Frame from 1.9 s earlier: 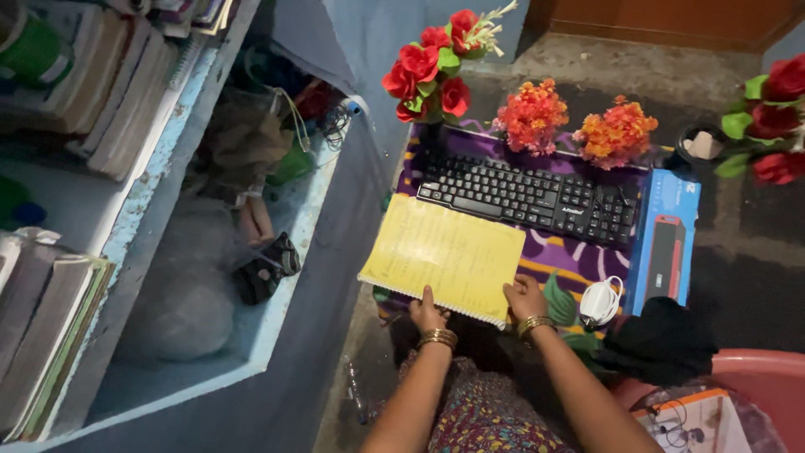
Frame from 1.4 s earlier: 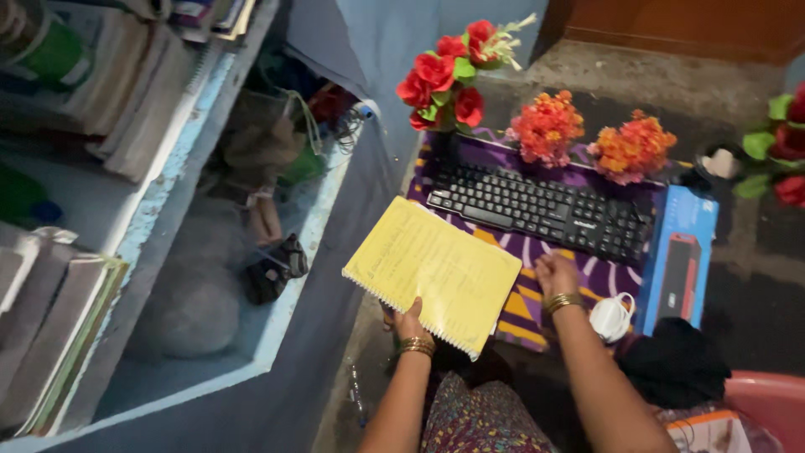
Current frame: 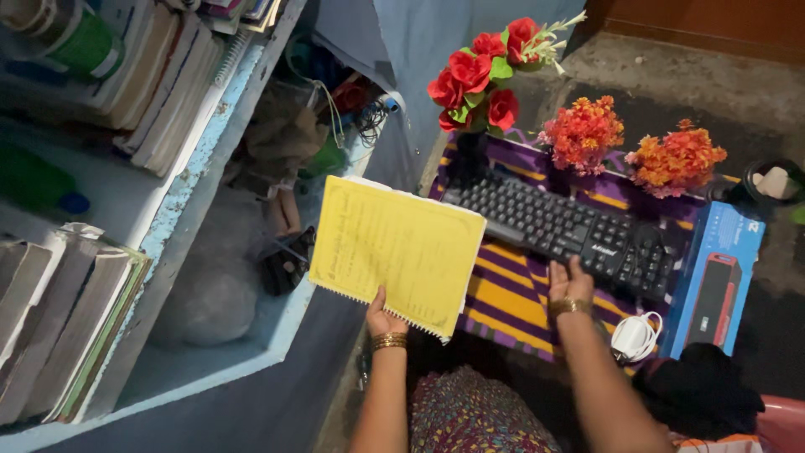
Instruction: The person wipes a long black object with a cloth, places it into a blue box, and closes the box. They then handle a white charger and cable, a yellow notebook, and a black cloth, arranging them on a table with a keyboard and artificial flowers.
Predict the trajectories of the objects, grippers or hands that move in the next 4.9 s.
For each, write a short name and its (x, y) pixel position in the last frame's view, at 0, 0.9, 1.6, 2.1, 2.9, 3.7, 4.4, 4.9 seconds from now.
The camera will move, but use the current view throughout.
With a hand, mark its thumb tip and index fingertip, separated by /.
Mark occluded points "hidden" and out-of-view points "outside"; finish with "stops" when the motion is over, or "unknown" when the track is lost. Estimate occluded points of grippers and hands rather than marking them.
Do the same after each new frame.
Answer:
yellow spiral notebook: (396, 255) (398, 252) (469, 234) (533, 241) (525, 235) (523, 221) (542, 219) (542, 219)
black keyboard: (558, 233) (520, 289) (529, 298) (510, 308) (510, 308) (510, 308) (514, 304) (524, 314)
white charger with cable: (635, 337) (635, 337) (635, 337) (635, 337) (635, 337) (635, 337) (635, 337) (667, 339)
left hand: (379, 287)/(390, 276) (381, 280)/(389, 269) (444, 255)/(450, 242) (484, 254)/(487, 247) (443, 250)/(435, 248) (443, 245)/(436, 233) (430, 254)/(417, 237) (597, 336)/(601, 311)
right hand: (577, 253)/(574, 250) (541, 317)/(539, 318) (551, 322)/(525, 340) (598, 250)/(600, 235) (584, 236)/(584, 226) (560, 271)/(597, 240) (665, 305)/(672, 297) (640, 339)/(661, 323)

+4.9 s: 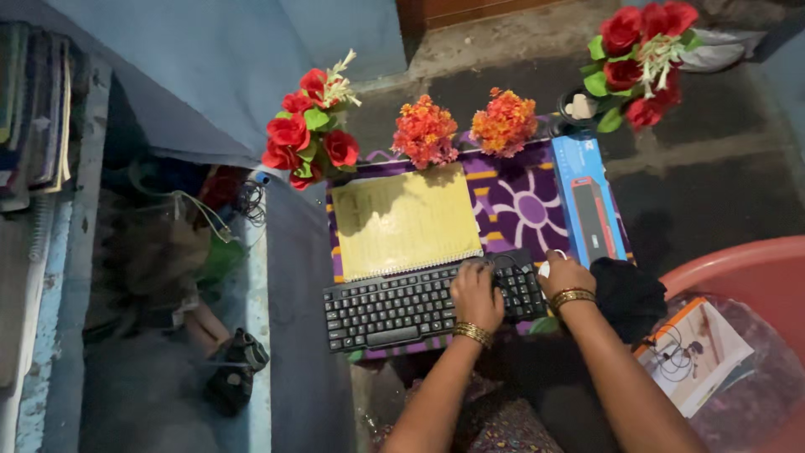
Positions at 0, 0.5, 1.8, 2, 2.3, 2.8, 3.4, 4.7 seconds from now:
black keyboard: (434, 303) (434, 303) (434, 303) (434, 303) (434, 303) (432, 278) (440, 275) (439, 277)
white charger with cable: (548, 267) (551, 235) (520, 187) (519, 185) (514, 162) stops
left hand: (496, 291)/(490, 267) (520, 274)/(510, 250) (505, 205)/(502, 192) (494, 206)/(489, 194) (437, 217)/(435, 208) (329, 276)/(313, 278) (344, 277)/(332, 277) (441, 284)/(423, 258)
right hand: (539, 278)/(550, 256) (537, 246)/(555, 214) (519, 217)/(529, 187) (520, 219)/(531, 195) (523, 231)/(538, 211) (527, 249)/(541, 235) (518, 245)/(546, 248) (485, 287)/(510, 251)

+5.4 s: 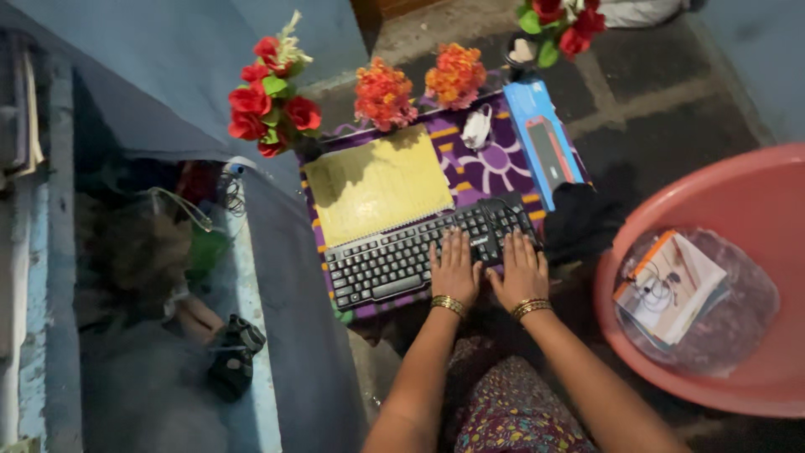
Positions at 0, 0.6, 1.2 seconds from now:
left hand: (480, 262)/(462, 233) (574, 331)/(596, 304) (634, 360)/(653, 335)
right hand: (492, 271)/(511, 235) (583, 337)/(590, 304) (650, 369)/(680, 349)

